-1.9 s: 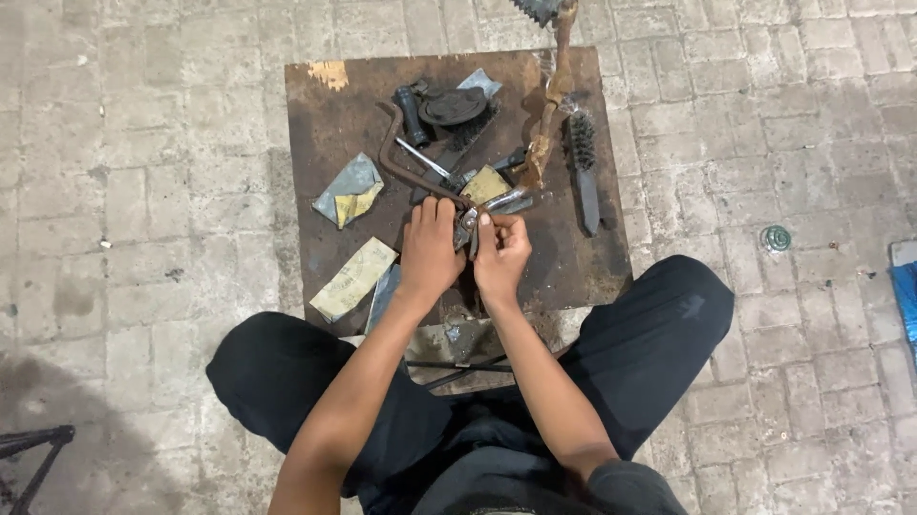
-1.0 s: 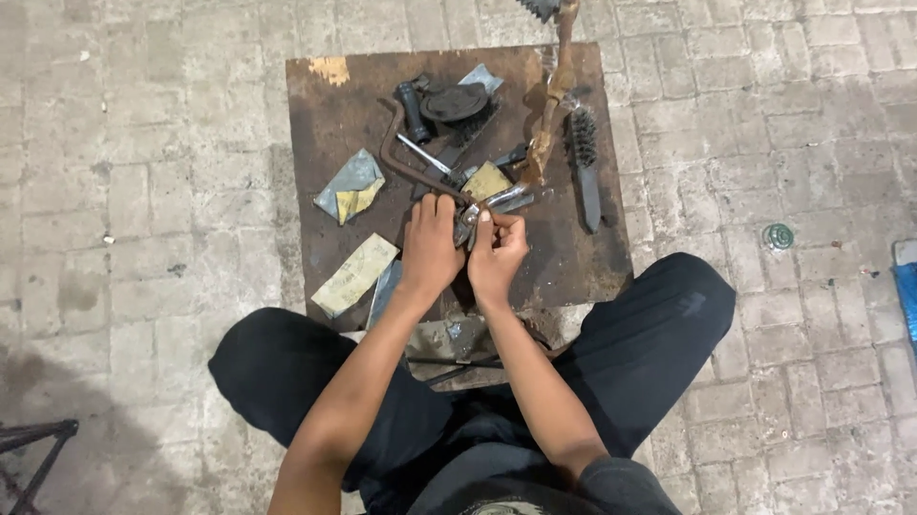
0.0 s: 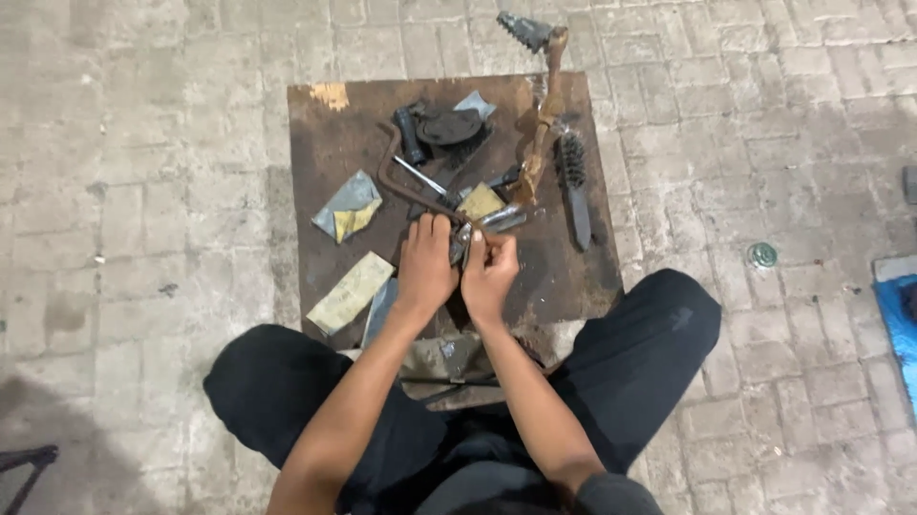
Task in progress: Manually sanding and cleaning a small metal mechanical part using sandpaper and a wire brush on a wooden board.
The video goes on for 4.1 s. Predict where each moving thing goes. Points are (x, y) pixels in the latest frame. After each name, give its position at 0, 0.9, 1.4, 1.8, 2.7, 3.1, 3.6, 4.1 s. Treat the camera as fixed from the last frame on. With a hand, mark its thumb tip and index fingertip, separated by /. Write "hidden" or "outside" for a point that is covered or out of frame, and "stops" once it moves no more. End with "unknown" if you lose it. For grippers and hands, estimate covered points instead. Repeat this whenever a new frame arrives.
small brown sandpaper piece: (468, 249) (473, 241) (471, 251) (469, 244) (467, 221) (458, 220) (461, 217) (477, 262)
right hand: (481, 233)/(477, 244) (483, 225)/(483, 232) (481, 230)/(479, 240) (475, 226)/(476, 236) (473, 221)/(473, 221) (462, 227)/(463, 226) (465, 224)/(469, 224) (487, 273)/(487, 270)

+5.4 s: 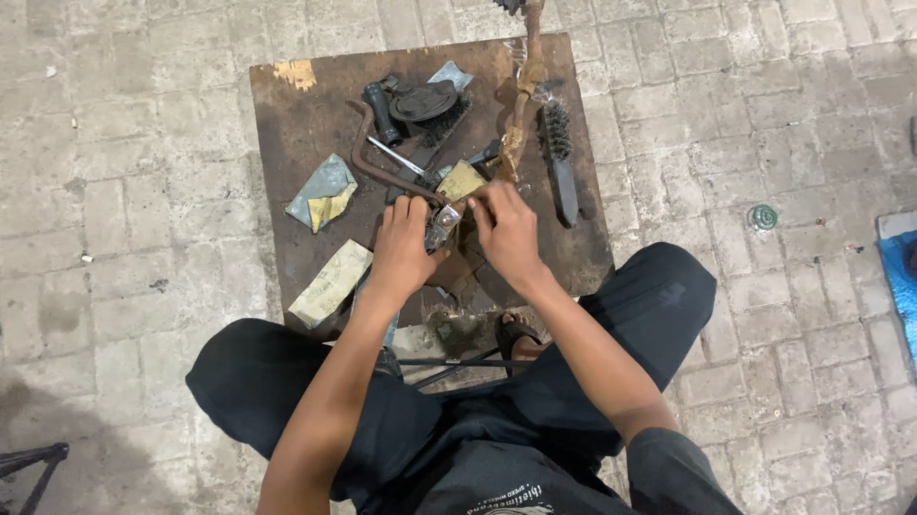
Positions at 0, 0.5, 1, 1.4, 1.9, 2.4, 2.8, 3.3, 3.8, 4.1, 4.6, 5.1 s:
right hand: (471, 200)/(473, 196) (471, 227)/(458, 206) (462, 226)/(455, 205) (465, 220)/(459, 209) (463, 220)/(456, 207) (461, 221)/(455, 209) (459, 215)/(453, 204) (462, 216)/(453, 202) (467, 223)/(455, 202) (471, 223)/(458, 202) (472, 225)/(455, 208) (468, 224)/(454, 212)

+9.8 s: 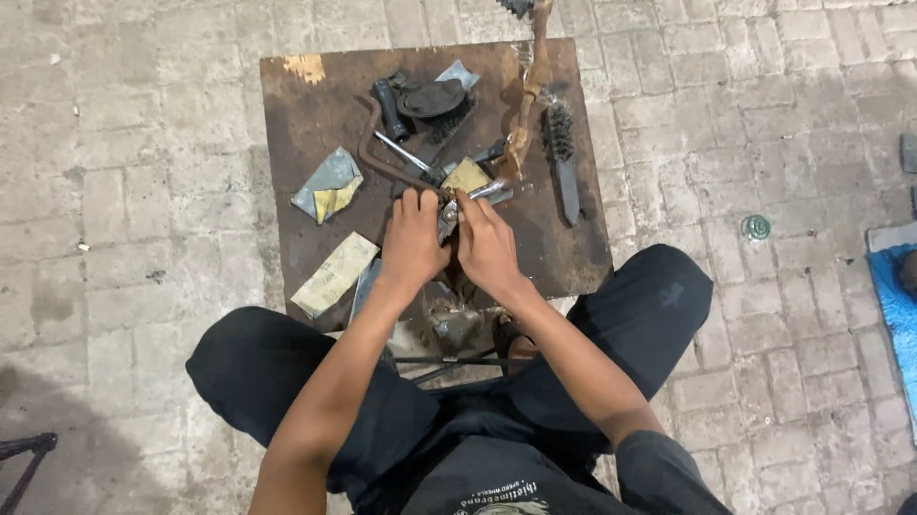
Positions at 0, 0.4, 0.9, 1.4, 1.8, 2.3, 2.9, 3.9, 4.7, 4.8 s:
small brown sandpaper piece: (457, 193) (458, 196) (459, 200) (474, 206) (468, 244) (467, 261) (483, 280) (467, 263) (494, 268) (506, 265)
rusty metal footrest bar with pegs: (516, 146) (516, 144) (515, 144) (515, 144) (516, 143) (515, 144) (509, 143) (516, 132) stops
right hand: (464, 216)/(455, 191) (463, 218)/(456, 196) (464, 223)/(456, 202) (490, 211)/(469, 208) (478, 247)/(462, 251) (474, 280)/(462, 263) (498, 283)/(479, 282) (476, 271)/(471, 247) (495, 274)/(493, 273) (505, 272)/(506, 272)

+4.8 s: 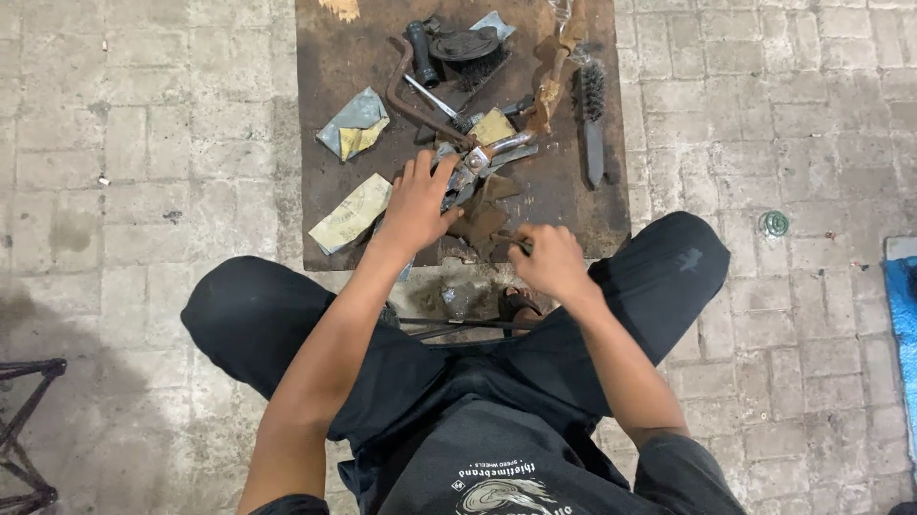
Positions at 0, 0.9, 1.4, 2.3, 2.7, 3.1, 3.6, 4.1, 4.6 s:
small brown sandpaper piece: (520, 242) (483, 181) (472, 177) (488, 173) (481, 179) stops
right hand: (519, 248)/(520, 248) (474, 180)/(485, 200) (475, 180)/(476, 199) (498, 174)/(488, 191) (490, 178)/(477, 197) stops

